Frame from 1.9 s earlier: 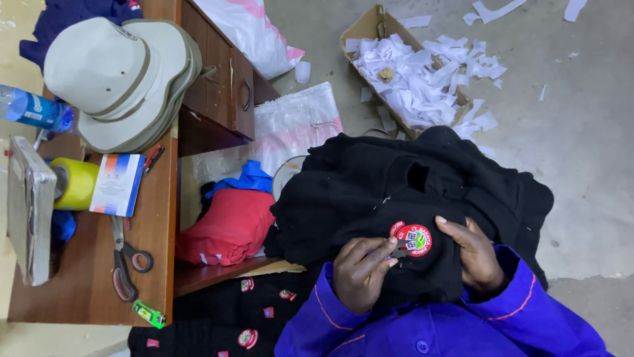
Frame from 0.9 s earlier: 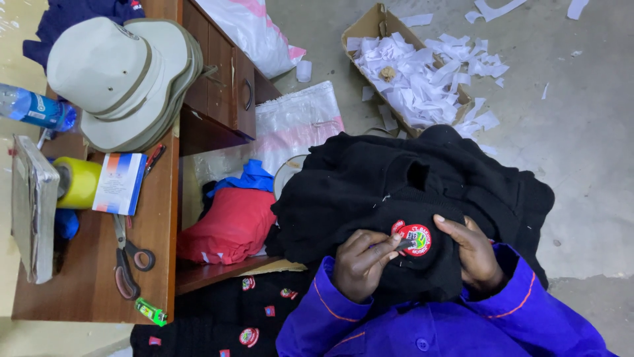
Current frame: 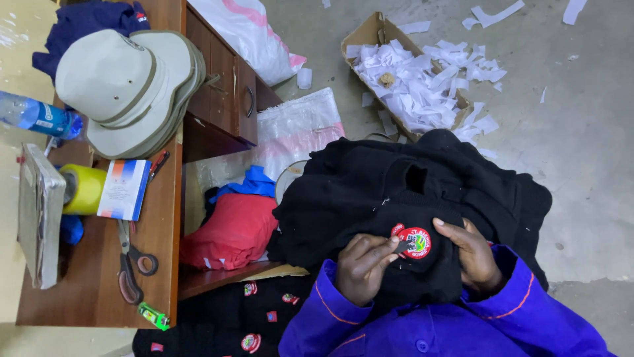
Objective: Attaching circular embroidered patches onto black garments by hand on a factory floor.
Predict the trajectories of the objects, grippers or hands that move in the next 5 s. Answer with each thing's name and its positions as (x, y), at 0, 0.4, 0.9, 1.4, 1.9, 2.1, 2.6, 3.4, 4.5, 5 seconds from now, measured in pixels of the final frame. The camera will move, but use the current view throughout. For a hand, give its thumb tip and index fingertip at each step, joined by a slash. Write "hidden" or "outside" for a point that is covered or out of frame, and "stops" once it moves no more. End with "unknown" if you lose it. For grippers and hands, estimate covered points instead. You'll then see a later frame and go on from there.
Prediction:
small purple-handled thread snips: (399, 248) (403, 252) (402, 253) (399, 249) (359, 260) (367, 257) (385, 251) (368, 226) (265, 218) (301, 176)
black sweater with round red patch: (416, 228) (417, 228) (417, 227) (416, 227) (416, 227) (415, 226) (412, 234) (405, 238) (400, 209) (400, 209)
left hand: (394, 257)/(398, 242) (395, 258)/(400, 245) (394, 257)/(401, 247) (392, 253)/(398, 242) (396, 279)/(379, 226) (400, 351)/outside (393, 245)/(399, 224) (384, 241)/(384, 228) (272, 202)/(259, 202) (303, 178)/(302, 177)
right hand: (438, 224)/(419, 223) (438, 221)/(415, 220) (437, 222)/(414, 223) (438, 222)/(414, 221) (436, 230)/(413, 220) (441, 224)/(416, 219) (441, 236)/(420, 220) (443, 236)/(426, 228) unknown

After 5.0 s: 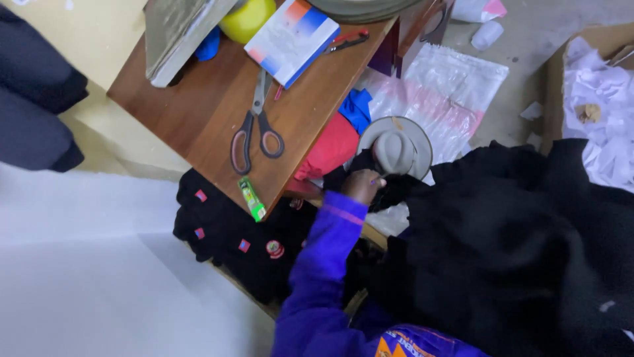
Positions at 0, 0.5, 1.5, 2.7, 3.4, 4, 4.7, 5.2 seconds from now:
small purple-handled thread snips: (376, 181) hidden hidden (428, 257) (462, 315) (481, 316) (471, 292) (476, 307)
black sweater with round red patch: (365, 178) (342, 237) (437, 151) (515, 242) (514, 288) (531, 283) (536, 284) (530, 283)
left hand: (379, 184)/(377, 182) (378, 163)/(383, 153) (405, 162)/(400, 155) (451, 262)/(448, 252) (461, 309)/(470, 300) (507, 323)/(511, 290) (496, 307)/(490, 309) (503, 320)/(497, 318)

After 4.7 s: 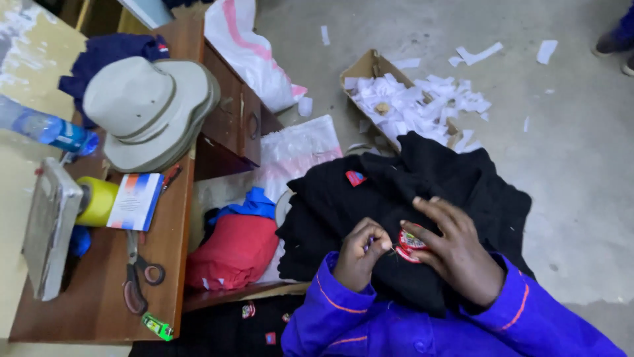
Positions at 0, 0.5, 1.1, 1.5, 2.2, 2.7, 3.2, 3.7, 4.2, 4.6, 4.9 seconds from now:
small purple-handled thread snips: (369, 244) (374, 254) (380, 256) (385, 249) (379, 253) (336, 257) (336, 256) (360, 259) (316, 266) (308, 272) (383, 260)
black sweater with round red patch: (406, 213) (401, 215) (402, 215) (396, 215) (399, 214) (393, 227) (418, 194) (410, 199) (418, 191) (430, 212) (422, 218)
left hand: (389, 245)/(388, 250) (394, 253)/(392, 253) (380, 264)/(377, 235) (378, 261)/(382, 239) (379, 259)/(378, 234) (354, 255)/(340, 232) (358, 254)/(353, 230) (370, 261)/(366, 240) (333, 253)/(331, 236) (327, 271)/(314, 241) (394, 267)/(388, 240)
right hand: (414, 258)/(405, 226) (397, 252)/(392, 248) (406, 233)/(407, 237) (405, 238)/(405, 241) (418, 227)/(415, 230) (402, 213)/(393, 181) (440, 241)/(449, 201) (424, 215)/(430, 173) (429, 198)/(423, 175) (419, 254)/(404, 231) (433, 265)/(414, 240)

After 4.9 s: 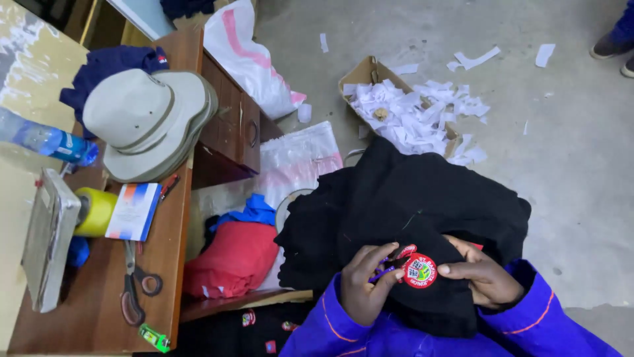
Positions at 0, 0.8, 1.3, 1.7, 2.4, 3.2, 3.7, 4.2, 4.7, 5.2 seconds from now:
small purple-handled thread snips: (390, 266) (404, 267) (402, 259) (402, 256) (409, 269) (414, 271) (412, 262) (419, 276) (406, 263) (407, 259)
left hand: (402, 273)/(396, 246) (399, 275)/(402, 253) (398, 267)/(400, 245) (397, 266)/(400, 246) (405, 277)/(404, 253) (408, 280)/(409, 257) (409, 272)/(409, 249) (413, 281)/(416, 261) (400, 272)/(398, 251) (401, 272)/(399, 252)
right hand: (442, 271)/(422, 245) (442, 273)/(424, 247) (436, 273)/(428, 251) (433, 273)/(422, 245) (447, 252)/(433, 243) (444, 256)/(440, 258) (444, 254)/(431, 246) (438, 250)/(427, 235) (436, 251)/(437, 249) (435, 252)/(432, 245)

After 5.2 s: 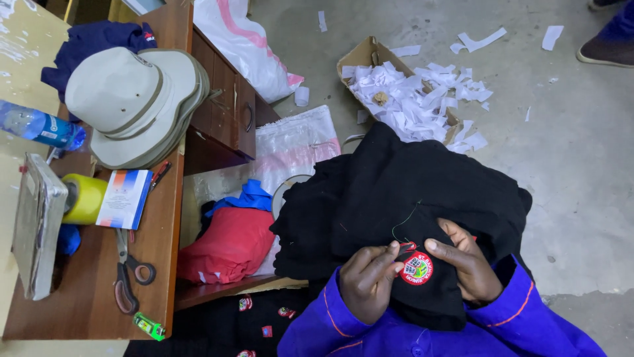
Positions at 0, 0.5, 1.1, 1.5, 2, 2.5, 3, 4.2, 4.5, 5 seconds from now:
small purple-handled thread snips: (403, 253) (406, 263) (406, 261) (406, 262) (409, 265) (401, 258) (400, 252) (386, 247) (392, 248) (401, 253)
left hand: (397, 265)/(396, 245) (399, 273)/(399, 253) (399, 271)/(400, 252) (401, 271)/(398, 252) (401, 274)/(405, 257) (398, 269)/(394, 252) (393, 264)/(393, 246) (390, 255)/(396, 246) (393, 258)/(402, 245) (400, 265)/(402, 246)

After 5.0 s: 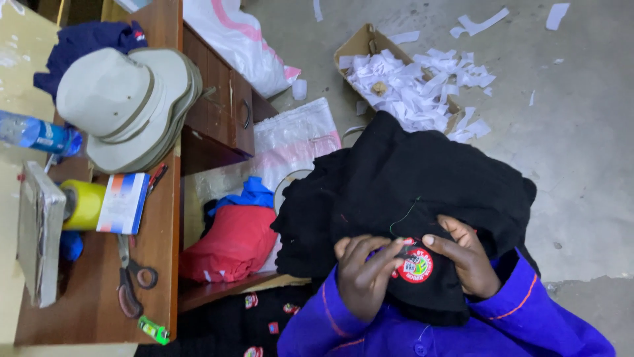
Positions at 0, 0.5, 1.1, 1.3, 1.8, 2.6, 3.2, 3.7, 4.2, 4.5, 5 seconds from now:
small purple-handled thread snips: (402, 252) (408, 266) (414, 268) (416, 271) (415, 267) (417, 267) (416, 266) (417, 266) (408, 266) (411, 266) (408, 273)
left hand: (402, 264)/(403, 246) (403, 281)/(406, 261) (409, 287)/(409, 265) (409, 284)/(412, 268) (410, 279)/(410, 264) (411, 279)/(413, 268) (411, 277)/(411, 259) (411, 276)/(414, 267) (405, 278)/(402, 262) (407, 277)/(406, 261) (405, 285)/(403, 267)
right hand: (430, 240)/(423, 232) (432, 238)/(436, 241) (431, 236)/(435, 237) (430, 236)/(437, 238) (432, 236)/(441, 239) (432, 236)/(433, 232) (433, 239)/(438, 240) (431, 242)/(435, 242) (432, 244)/(446, 249) stops

